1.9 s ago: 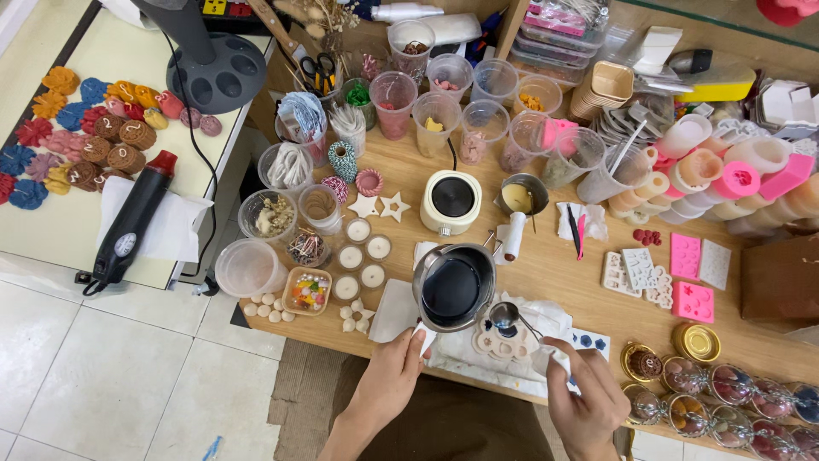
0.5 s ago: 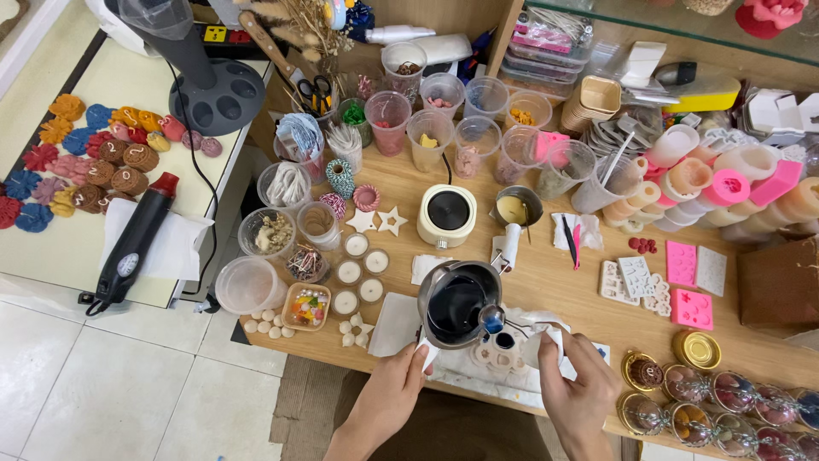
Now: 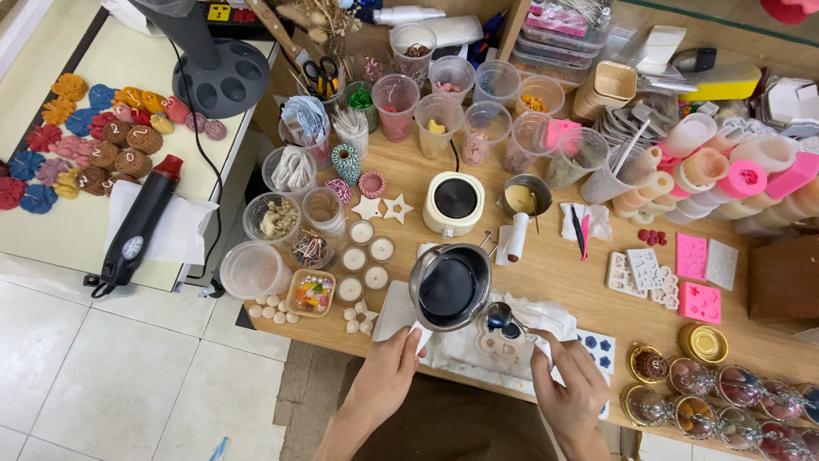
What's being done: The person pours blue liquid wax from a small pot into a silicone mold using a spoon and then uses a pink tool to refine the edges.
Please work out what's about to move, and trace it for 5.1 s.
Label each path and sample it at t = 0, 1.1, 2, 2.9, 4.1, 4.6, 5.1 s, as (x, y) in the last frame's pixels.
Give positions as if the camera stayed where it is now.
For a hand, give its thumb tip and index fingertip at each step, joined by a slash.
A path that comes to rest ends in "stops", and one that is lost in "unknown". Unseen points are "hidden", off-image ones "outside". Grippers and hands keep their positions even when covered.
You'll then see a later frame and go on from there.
steel wax melting pot with spouts: (450, 287) (452, 287) (451, 286) (453, 289) (487, 305) (485, 306) (453, 288)
left hand: (417, 332)/(418, 352) (419, 331)/(421, 349) (419, 331)/(420, 350) (420, 334)/(422, 351) (447, 352)/(444, 373) (445, 350)/(443, 370) (418, 334)/(419, 356)
right hand: (544, 348)/(542, 331) (524, 376)/(518, 352) (521, 380)/(505, 366) (522, 389)/(506, 371) (549, 321)/(552, 307) (555, 321)/(558, 309) (554, 345)/(560, 331)

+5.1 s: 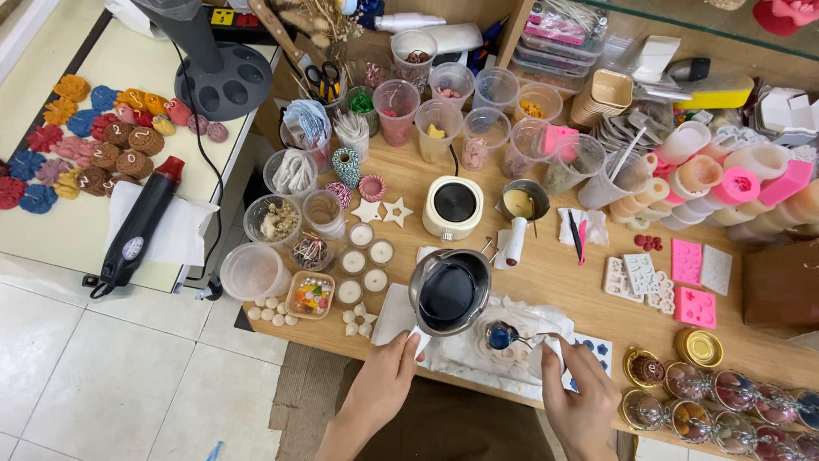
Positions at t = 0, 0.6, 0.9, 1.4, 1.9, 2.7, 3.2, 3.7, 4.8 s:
steel wax melting pot with spouts: (450, 292) (449, 289) (449, 290) (450, 290) (451, 290) (453, 290) (457, 292) (475, 299) (486, 306)
small metal spoon with wire handle: (511, 337) (522, 342) (520, 343) (520, 343) (521, 344) (521, 348) (528, 344) (517, 309) (511, 314)
left hand: (415, 338)/(416, 359) (414, 334)/(417, 351) (414, 334)/(415, 353) (415, 336)/(416, 353) (415, 335)/(417, 350) (418, 334)/(418, 348) (422, 336)/(422, 353) (438, 345)/(436, 361) (446, 350)/(443, 368)
right hand: (550, 349)/(556, 336) (566, 366)/(568, 348) (563, 370)/(565, 353) (551, 377)/(550, 361) (550, 387)/(541, 371) (537, 404)/(533, 380) (570, 383)/(565, 366) (580, 331)/(581, 321) (554, 328)/(560, 314)

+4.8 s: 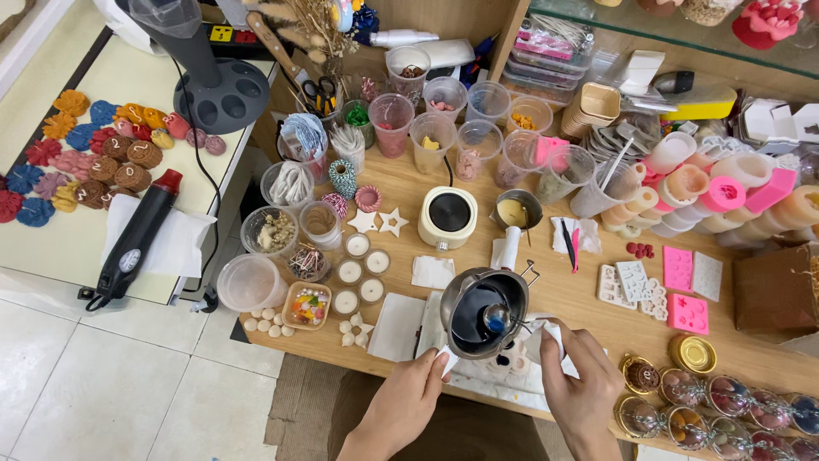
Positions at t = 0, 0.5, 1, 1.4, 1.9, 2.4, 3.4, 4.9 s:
steel wax melting pot with spouts: (482, 312) (468, 304) stops
small metal spoon with wire handle: (507, 320) (540, 338) (538, 350) (540, 353) (540, 354) (536, 355) stops
left hand: (444, 357)/(441, 375) (432, 348)/(428, 367) (426, 346)/(425, 365) (427, 346)/(424, 365) (428, 346)/(425, 366) (428, 346)/(424, 366) (430, 346)/(427, 362) (430, 345)/(430, 365)
right hand: (550, 333)/(555, 319) (591, 357)/(598, 348) (575, 385)/(576, 369) (567, 392)/(564, 375) (567, 400)/(560, 382) (548, 414)/(547, 390) (547, 427)/(536, 400) (542, 433)/(538, 407)

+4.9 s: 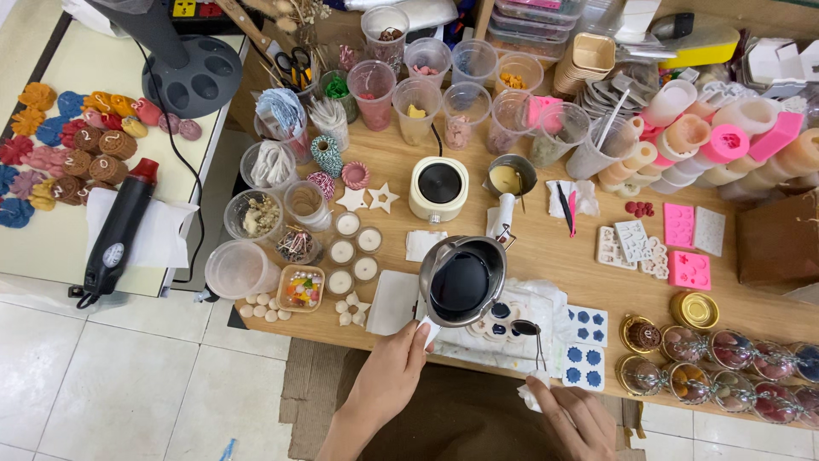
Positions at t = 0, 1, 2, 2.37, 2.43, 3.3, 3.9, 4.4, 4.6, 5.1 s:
steel wax melting pot with spouts: (462, 280) (503, 295) (503, 296) (495, 291) (492, 290) (466, 278) stops
small metal spoon with wire handle: (532, 334) (520, 298) (520, 306) (528, 306) (531, 308) stops
left hand: (424, 326)/(426, 345) (460, 341)/(455, 363) (457, 340)/(454, 362) (452, 336)/(450, 355) (450, 334)/(447, 352) (430, 323)/(431, 346) stops
right hand: (542, 404)/(536, 380) (558, 318)/(557, 299) (565, 321)/(566, 304) (581, 322)/(583, 309) (586, 324)/(589, 311) (576, 338)/(575, 325) (566, 346)/(562, 331) (567, 351)/(560, 336) (567, 351)/(558, 337) (562, 357)/(549, 343)

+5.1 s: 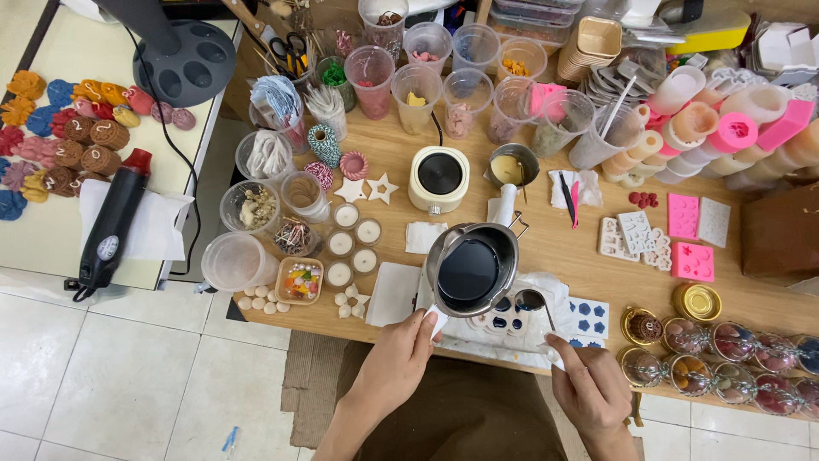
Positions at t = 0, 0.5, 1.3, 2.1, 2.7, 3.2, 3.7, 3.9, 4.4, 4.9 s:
steel wax melting pot with spouts: (471, 269) (471, 267) (472, 267) (471, 266) (471, 267) (471, 267) (472, 267) (471, 268) (496, 272) (502, 277)
small metal spoon with wire handle: (537, 305) (539, 305) (538, 306) (536, 306) (536, 306) (536, 306) (537, 307) (547, 304) (524, 276) (527, 285)
left hand: (433, 316)/(434, 334) (433, 314)/(434, 339) (434, 315)/(435, 332) (434, 314)/(434, 336) (435, 314)/(435, 336) (435, 313)/(435, 332) (435, 315)/(436, 332) (434, 316)/(435, 333) (455, 318)/(452, 339) (460, 322)/(457, 341)
right hand: (569, 350)/(556, 336) (567, 355)/(551, 338) (560, 363)/(544, 344) (553, 365)/(539, 347) (554, 363)/(538, 347) (561, 365)/(539, 349) (564, 370)/(542, 351) (584, 366)/(571, 346) (569, 304)/(568, 286) (564, 306)/(568, 286)

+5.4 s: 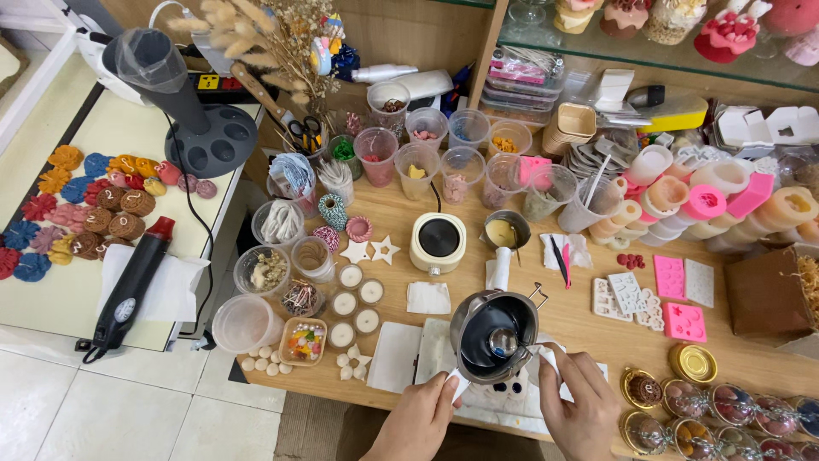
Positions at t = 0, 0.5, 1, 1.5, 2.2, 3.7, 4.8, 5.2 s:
steel wax melting pot with spouts: (494, 336) (491, 338) (491, 338) (479, 332) (440, 318) stops
small metal spoon with wire handle: (514, 344) (512, 344) (513, 345) (508, 347) (495, 365) (491, 370) (492, 372) (505, 367)
left hand: (455, 380)/(452, 397) (452, 382)/(448, 398) (451, 381)/(449, 398) (442, 378)/(440, 399) (408, 366)/(412, 381) stops
right hand: (549, 363)/(549, 343) (547, 362)/(547, 342) (549, 361)/(550, 344) (555, 360)/(557, 347) (534, 393)/(530, 375) (524, 416)/(511, 400) (514, 427)/(500, 414) (546, 414)/(532, 397)

